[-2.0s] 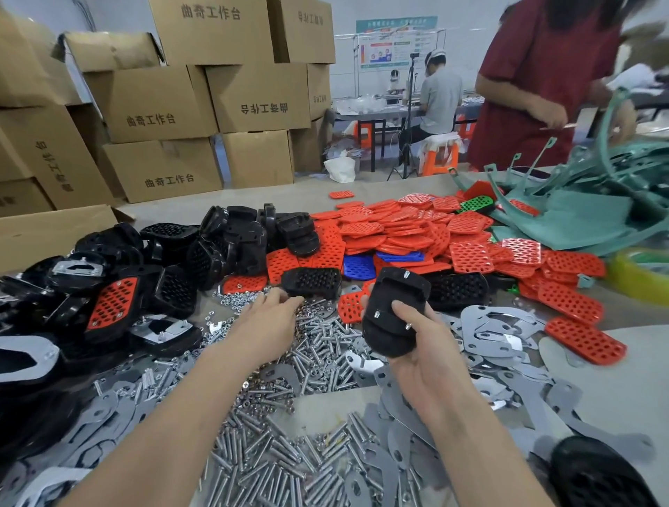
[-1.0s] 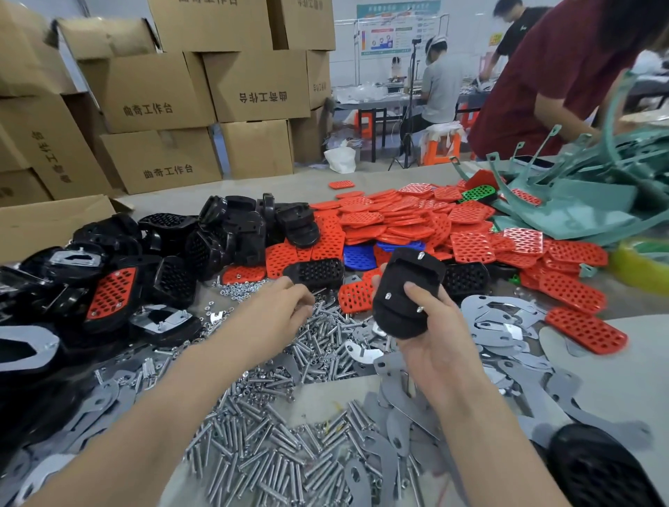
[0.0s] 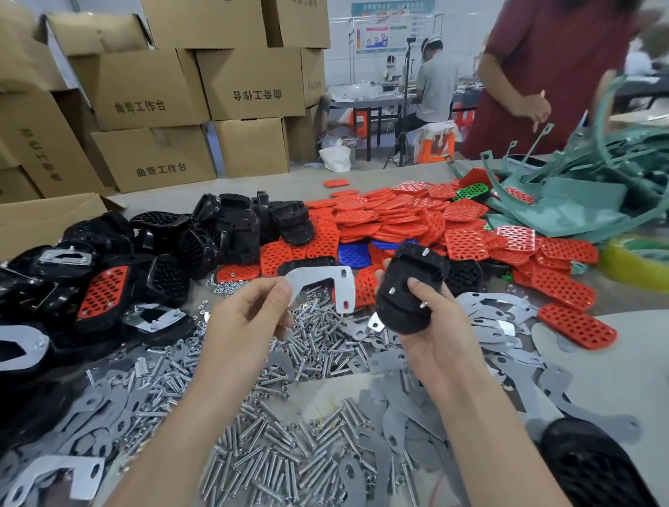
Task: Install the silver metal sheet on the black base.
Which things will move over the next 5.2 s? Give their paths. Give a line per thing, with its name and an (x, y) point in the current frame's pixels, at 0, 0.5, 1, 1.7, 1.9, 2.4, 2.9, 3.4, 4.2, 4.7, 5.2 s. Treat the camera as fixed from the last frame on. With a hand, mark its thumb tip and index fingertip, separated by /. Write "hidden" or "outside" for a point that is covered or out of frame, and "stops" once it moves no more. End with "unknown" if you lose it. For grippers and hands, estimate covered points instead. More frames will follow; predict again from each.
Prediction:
black plastic base: (411, 289) (352, 315) (338, 321) (321, 336) (319, 339) (313, 341) (316, 341) (325, 342) (326, 343) (326, 348) (322, 350)
silver L-shaped metal sheet: (319, 278) (297, 330) (293, 331) (294, 330) (294, 331) (293, 335) (299, 335) (310, 336) (311, 336) (312, 342) (303, 351)
left hand: (288, 282)/(298, 291) (270, 293)/(276, 315) (274, 301)/(278, 304) (286, 311)/(290, 309) (287, 310)/(289, 309) (286, 311)/(285, 312) (295, 313)/(293, 308) (307, 319)/(306, 306) (307, 325)/(310, 299) (310, 330)/(311, 309) (303, 316)/(303, 314)
right hand: (405, 282)/(401, 257) (345, 307)/(334, 286) (344, 315)/(322, 300) (324, 324)/(304, 305) (317, 323)/(298, 308) (314, 322)/(293, 308) (315, 317)/(297, 309) (316, 314)/(304, 309) (317, 313)/(304, 315) (319, 321)/(307, 326) (309, 323)/(299, 321)

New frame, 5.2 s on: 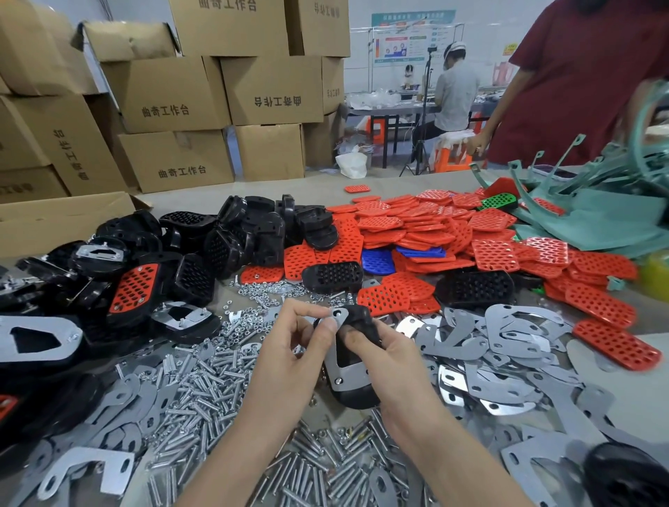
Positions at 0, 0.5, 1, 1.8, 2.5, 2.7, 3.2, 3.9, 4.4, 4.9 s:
black plastic base: (352, 356) (350, 356) (350, 358) (349, 359) (350, 348) (344, 345) (375, 318) (399, 313) (397, 315) (401, 311)
silver L-shaped metal sheet: (333, 356) (330, 357) (330, 359) (330, 359) (335, 343) (328, 337) (359, 308) (386, 302) stops
left hand: (335, 320)/(335, 319) (333, 323)/(344, 310) (334, 325)/(342, 309) (331, 323)/(337, 311) (333, 327)/(332, 295) (323, 320)/(327, 300) (313, 335)/(311, 316) (349, 347)/(355, 341) (344, 360)/(353, 339) (346, 342)/(341, 343)
right hand: (339, 328)/(330, 326) (335, 323)/(326, 320) (339, 322)/(330, 326) (342, 310)/(325, 319) (352, 318)/(332, 311) (341, 333)/(318, 313) (377, 311)/(360, 291) (401, 306)/(385, 288) (403, 308)/(385, 289) (409, 304)/(391, 285)

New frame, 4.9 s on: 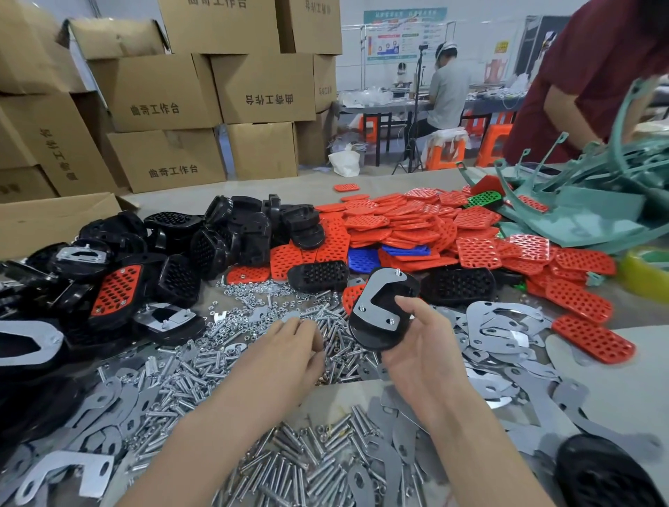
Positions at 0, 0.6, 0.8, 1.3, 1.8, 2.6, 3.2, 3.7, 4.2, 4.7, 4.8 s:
black plastic base: (383, 309) (383, 311) (378, 312) (394, 302) (434, 288) (373, 308) (375, 310) (351, 320) (299, 337) (315, 342) (315, 341)
silver L-shaped metal sheet: (369, 298) (368, 299) (364, 301) (378, 291) (420, 278) (359, 298) (360, 300) (336, 309) (283, 328) (298, 331) (299, 331)
silver L-shaped metal sheet: (290, 317) (286, 317) (280, 311) (258, 305) (213, 337) stops
silver L-shaped metal sheet: hidden hidden hidden hidden (397, 364) (322, 310) (264, 311) (248, 322) stops
silver L-shaped metal sheet: hidden hidden hidden hidden hidden hidden hidden hidden (113, 395) (112, 398) (81, 405)
left hand: (328, 341)/(323, 342) (280, 322)/(279, 312) (277, 317)/(279, 319) (272, 298)/(265, 285) (403, 372)/(392, 346) (292, 329)/(298, 317) (270, 329)/(279, 312) (153, 338)/(169, 328) (115, 407)/(108, 379) (99, 396)/(121, 378) (86, 391)/(99, 386)
right hand: (390, 302)/(373, 284) (389, 303)/(372, 285) (388, 301)/(369, 286) (406, 290)/(384, 275) (461, 277)/(440, 262) (385, 301)/(362, 286) (380, 312)/(365, 289) (357, 322)/(339, 296) (309, 332)/(286, 309) (322, 337)/(302, 314) (323, 336)/(303, 314)

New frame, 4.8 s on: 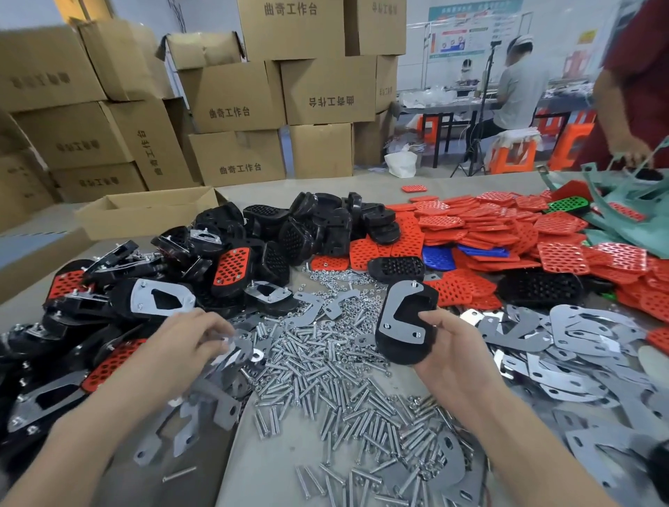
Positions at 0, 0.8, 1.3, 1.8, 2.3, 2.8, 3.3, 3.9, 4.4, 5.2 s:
black plastic base: (407, 322) (421, 316) (418, 319) (406, 323) (401, 327) (402, 326) (399, 328) (397, 330) (399, 331) (461, 304)
silver L-shaped metal sheet: (392, 312) (407, 305) (403, 309) (394, 320) (384, 332) (384, 324) (381, 323) (379, 322) (408, 310) (450, 293)
silver L-shaped metal sheet: (222, 350) (322, 282) (382, 307) (407, 310) (406, 314) (406, 314) (407, 317) (407, 317) (406, 318) (475, 291)
left hand: (223, 340)/(234, 337) (325, 286)/(339, 268) (388, 284)/(384, 284) (398, 290)/(396, 290) (397, 290)/(396, 285) (401, 295)/(400, 271) (395, 293)/(403, 276) (396, 295)/(400, 275) (385, 290)/(394, 277) (394, 322)/(396, 318)
right hand: (417, 318)/(393, 298) (433, 308)/(408, 295) (417, 317)/(409, 296) (409, 325)/(396, 298) (408, 309)/(396, 296) (405, 311)/(389, 296) (408, 309)/(384, 296) (397, 320)/(380, 299) (394, 323)/(381, 301) (463, 293)/(453, 279)

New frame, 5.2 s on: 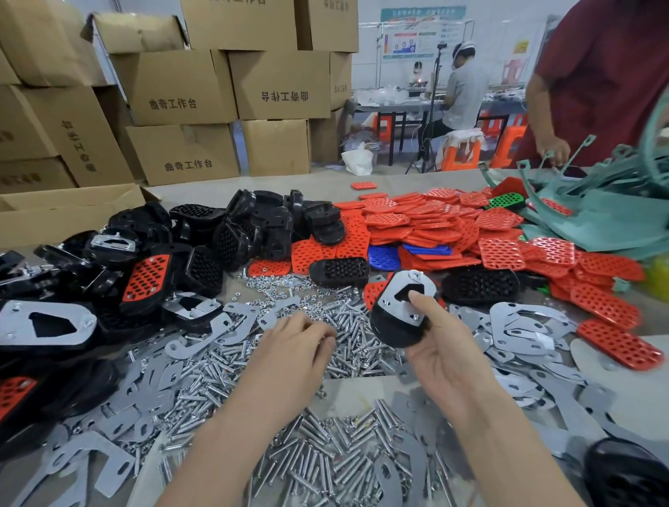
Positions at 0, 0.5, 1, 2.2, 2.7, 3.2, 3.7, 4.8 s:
black plastic base: (402, 308) (401, 311) (384, 317) (337, 346) (333, 350) stops
silver L-shaped metal sheet: (391, 297) (386, 300) (370, 306) (318, 344) (313, 353) stops
silver L-shaped metal sheet: (417, 294) (415, 298) (400, 304) (347, 334) (341, 339) stops
left hand: (333, 332)/(336, 327) (316, 300)/(324, 284) (305, 311)/(305, 315) (323, 306)/(328, 296) (329, 307)/(321, 303) (328, 308)/(323, 305) (331, 306)/(315, 311) (332, 306)/(319, 310)
right hand: (404, 296)/(395, 282) (399, 301)/(390, 285) (384, 307)/(376, 291) (338, 330)/(323, 315) (332, 333)/(317, 314) stops

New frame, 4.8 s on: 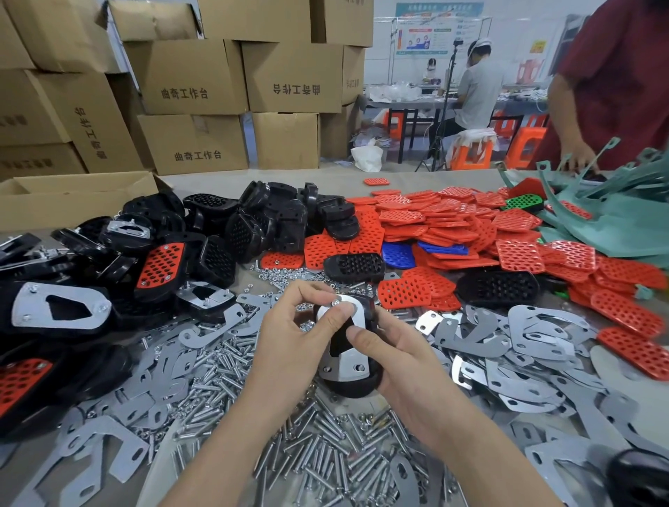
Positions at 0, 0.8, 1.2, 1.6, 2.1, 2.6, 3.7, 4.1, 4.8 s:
left hand: (351, 302)/(338, 306) (346, 304)/(349, 299) (333, 313)/(354, 297) (338, 316)/(354, 289) (352, 306)/(353, 296) (340, 302)/(347, 283) (345, 303)/(343, 284) (345, 301)/(343, 290) (341, 297)/(341, 289)

